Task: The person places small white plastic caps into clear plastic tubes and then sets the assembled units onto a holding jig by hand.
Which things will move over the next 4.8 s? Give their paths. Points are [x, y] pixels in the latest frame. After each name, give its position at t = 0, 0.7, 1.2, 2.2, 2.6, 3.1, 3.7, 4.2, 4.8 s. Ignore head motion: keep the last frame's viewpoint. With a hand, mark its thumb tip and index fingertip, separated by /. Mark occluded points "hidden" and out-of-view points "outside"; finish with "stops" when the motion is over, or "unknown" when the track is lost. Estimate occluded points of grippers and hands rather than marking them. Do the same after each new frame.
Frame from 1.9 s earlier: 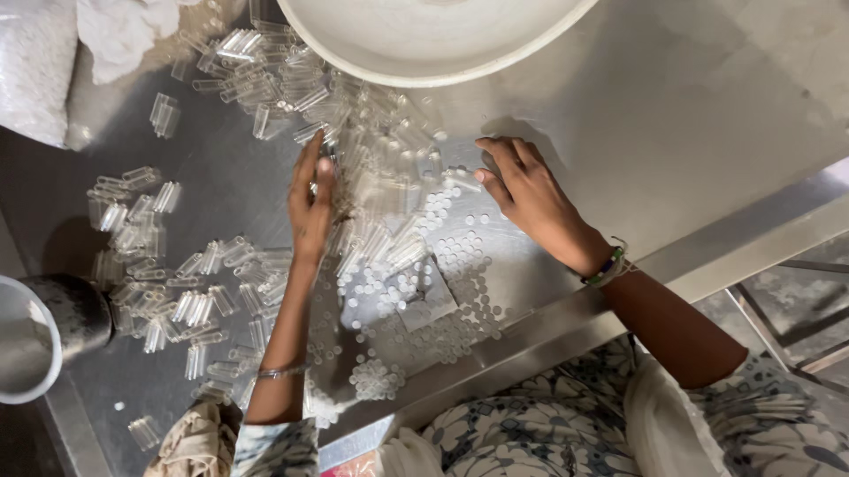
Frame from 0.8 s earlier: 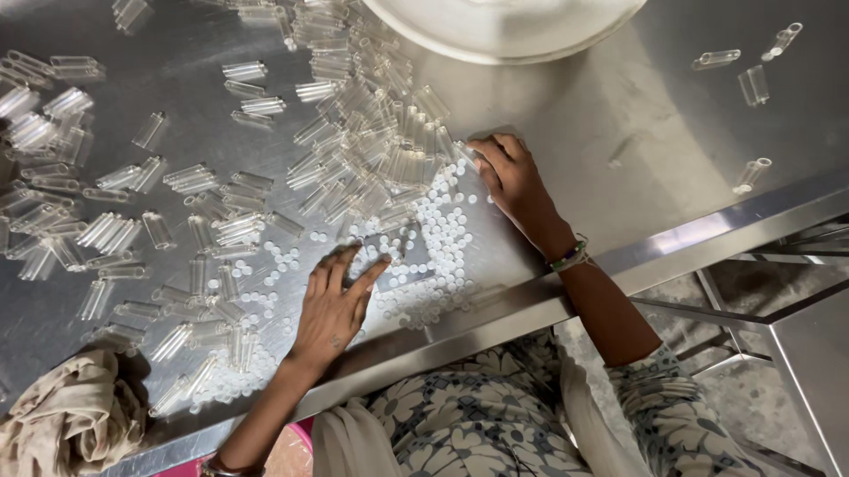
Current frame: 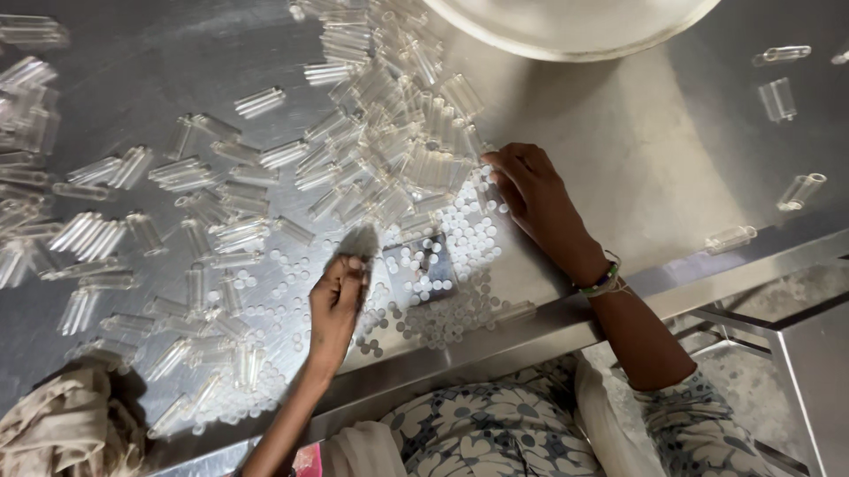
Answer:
bunch of clear capped tubes: hidden hidden hidden hidden hidden hidden [452, 310] [475, 322] [496, 234]
few small white caps: [350, 269] hidden hidden [376, 252] [388, 278] hidden hidden hidden hidden
left hand: [357, 263]/[369, 278] [437, 266]/[422, 289] [432, 253]/[413, 293] [400, 262]/[398, 239] [432, 284]/[421, 257] [456, 325]/[439, 293] [453, 321]/[427, 273] [393, 348]/[418, 304] [427, 325]/[409, 263]
right hand: [495, 179]/[486, 156] [505, 167]/[495, 151] [500, 165]/[493, 151] [506, 178]/[492, 157] [511, 174]/[501, 157] [521, 185]/[530, 160] [464, 348]/[465, 323] [476, 315]/[457, 302] [480, 229]/[460, 220]

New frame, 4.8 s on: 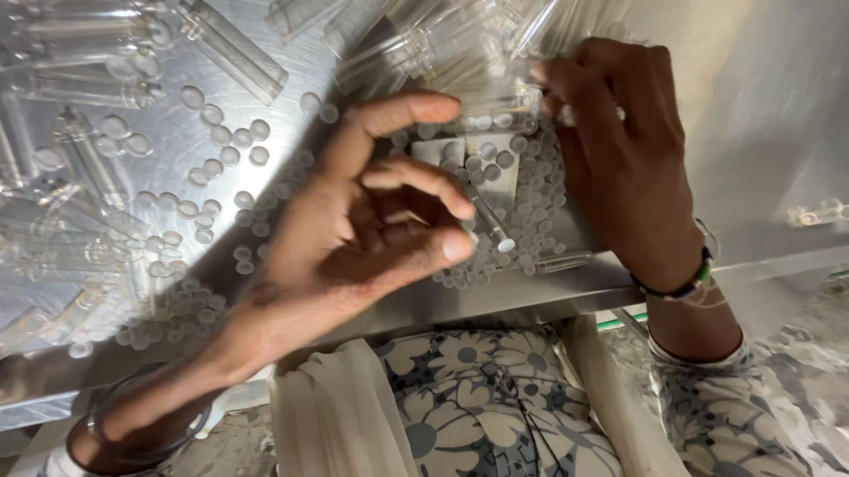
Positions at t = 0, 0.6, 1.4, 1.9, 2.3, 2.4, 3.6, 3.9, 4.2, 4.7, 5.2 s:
bunch of clear capped tubes: [584, 115] [591, 124] [532, 251] [701, 203] [546, 138] [550, 140] [716, 294] [531, 317] [489, 277] [613, 145] [585, 153]
clear plastic tube: hidden hidden hidden hidden hidden hidden [514, 104] [514, 104] [514, 104] [510, 89] [547, 106]
left hand: [453, 245]/[435, 134] [476, 252]/[466, 154] [462, 292]/[493, 267] [506, 299]/[518, 277] [485, 250]/[479, 237] [486, 248]/[479, 235] [380, 181]/[415, 139] [426, 173]/[437, 147] [439, 194]/[441, 167] [451, 242]/[473, 225] [493, 262]/[496, 231]
right hand: [549, 97]/[539, 75] [565, 98]/[563, 44] [509, 230]/[486, 217] [496, 204]/[488, 191] [533, 92]/[493, 60] [554, 109]/[509, 67] [626, 296]/[615, 253] [490, 272]/[506, 245] [475, 203]/[506, 225] [541, 121]/[575, 99] [539, 122]/[558, 101]

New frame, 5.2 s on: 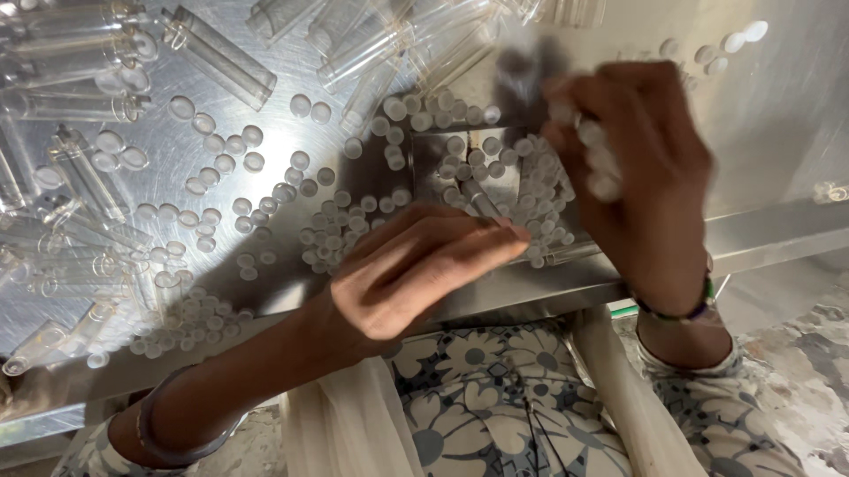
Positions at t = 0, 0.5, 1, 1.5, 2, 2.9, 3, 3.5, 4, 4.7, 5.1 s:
bunch of clear capped tubes: [597, 156] [552, 267] [638, 250] [637, 41] [647, 77] [541, 278] [528, 267] [675, 254] [606, 61] [545, 281] [537, 256]
clear plastic tube: [560, 109] [499, 223] hidden hidden hidden hidden hidden hidden hidden hidden hidden
left hand: [502, 265]/[506, 235] [465, 236]/[466, 192] [454, 293]/[495, 267] [484, 267]/[504, 252] [489, 246]/[497, 233] [361, 185]/[431, 140] [363, 184]/[427, 143] [462, 192]/[471, 154] [494, 239]/[479, 200] [466, 222]/[478, 186] [447, 332]/[517, 299]
right hand: [549, 124]/[571, 103] [511, 241]/[510, 230] [541, 211]/[566, 195] [576, 17]/[608, 35] [605, 70]/[639, 49] [536, 262]/[544, 236] [539, 244]/[541, 227] [517, 209]/[540, 194] [583, 57]/[597, 28] [513, 261]/[538, 248] [481, 222]/[515, 214]

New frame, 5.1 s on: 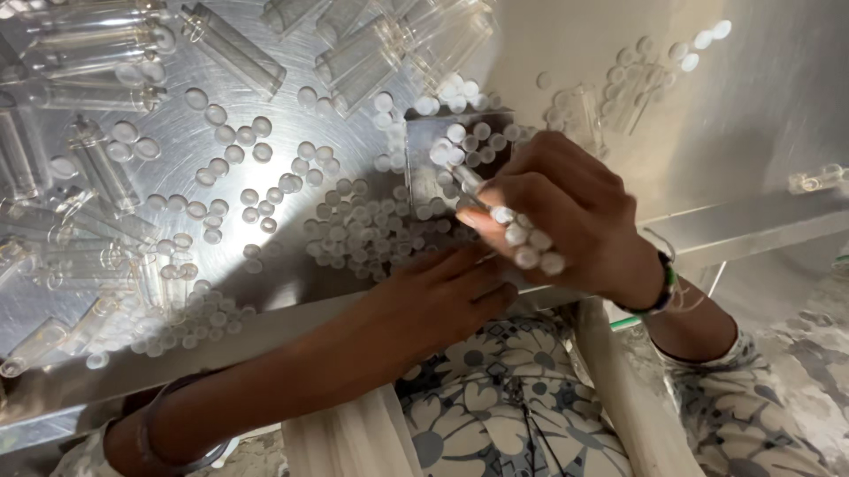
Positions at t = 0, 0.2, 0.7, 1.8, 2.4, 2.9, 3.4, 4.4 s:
bunch of clear capped tubes: [528, 242] [708, 166] [591, 35] [664, 285] [529, 258] hidden hidden hidden
clear plastic tube: hidden hidden hidden [565, 232] [485, 194] hidden hidden hidden
left hand: [446, 324]/[513, 289] [458, 291]/[498, 262] [442, 294]/[487, 265] [489, 236]/[482, 209] [428, 247]/[448, 230] [444, 280]/[471, 263] [430, 287]/[476, 267] [360, 212]/[382, 156]
right hand: [473, 212]/[505, 203] [580, 146]/[592, 137] [569, 45]/[586, 41] [574, 272]/[603, 225] [483, 204]/[498, 195] [616, 152]/[619, 116] [558, 23]/outside [538, 46]/[524, 28]

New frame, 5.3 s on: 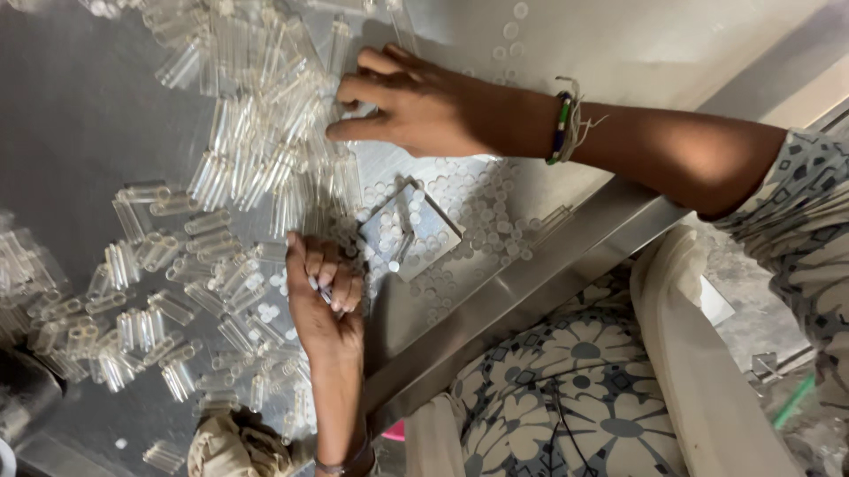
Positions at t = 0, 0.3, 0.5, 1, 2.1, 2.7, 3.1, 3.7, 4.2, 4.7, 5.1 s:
handful of small white caps: [322, 286] [352, 251] [362, 252] [360, 256] [379, 271] [389, 275] [379, 257] hidden hidden hidden hidden
clear tube with white cap: hidden hidden hidden hidden [341, 117] [368, 268] [383, 241] [409, 261] [429, 240] hidden hidden
left hand: [291, 246]/[311, 276] [327, 237]/[351, 225] [348, 236]/[362, 219] [386, 239]/[379, 231] [427, 256]/[380, 225] [426, 251]/[387, 242] [408, 243]/[394, 231] [342, 228]/[362, 208] [329, 221]/[353, 209] [330, 225]/[352, 222] [340, 229]/[363, 235]
right hand: [399, 129]/[335, 129] [398, 116]/[333, 119] [395, 118]/[335, 120] [384, 111]/[339, 116] [361, 128]/[325, 120] [427, 285]/[368, 288] [443, 258]/[375, 255] [417, 266]/[400, 274] [419, 255]/[405, 257] [410, 314]/[381, 287] [419, 292]/[408, 265]

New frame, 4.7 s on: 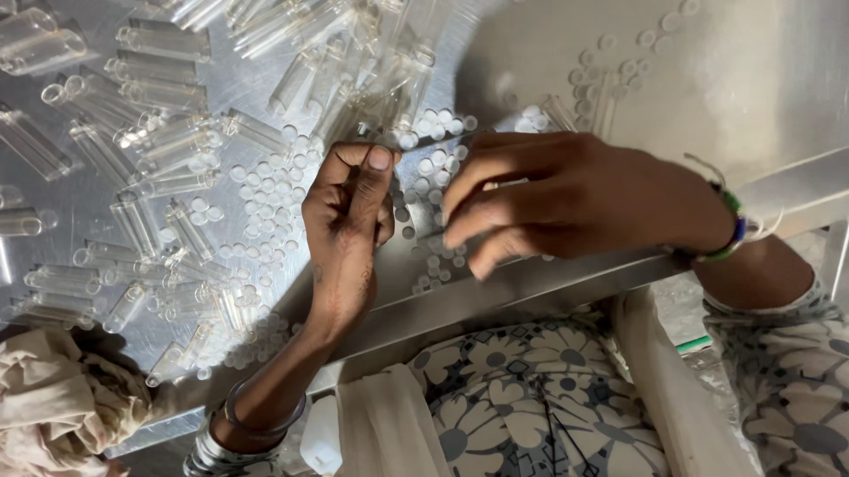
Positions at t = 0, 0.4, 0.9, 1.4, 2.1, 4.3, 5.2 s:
clear tube with white cap: hidden hidden hidden [502, 158] [492, 28] hidden [546, 65]
left hand: [378, 155]/[393, 163] [391, 165]/[401, 183] [369, 144]/[382, 162] [457, 215]/[452, 199] [486, 257]/[469, 216] [410, 176]/[440, 160] [463, 217]/[472, 206]
right hand: [483, 289]/[457, 249] [469, 268]/[458, 234] [481, 230]/[465, 219] [507, 162]/[479, 104] [495, 48]/[495, 45] unknown

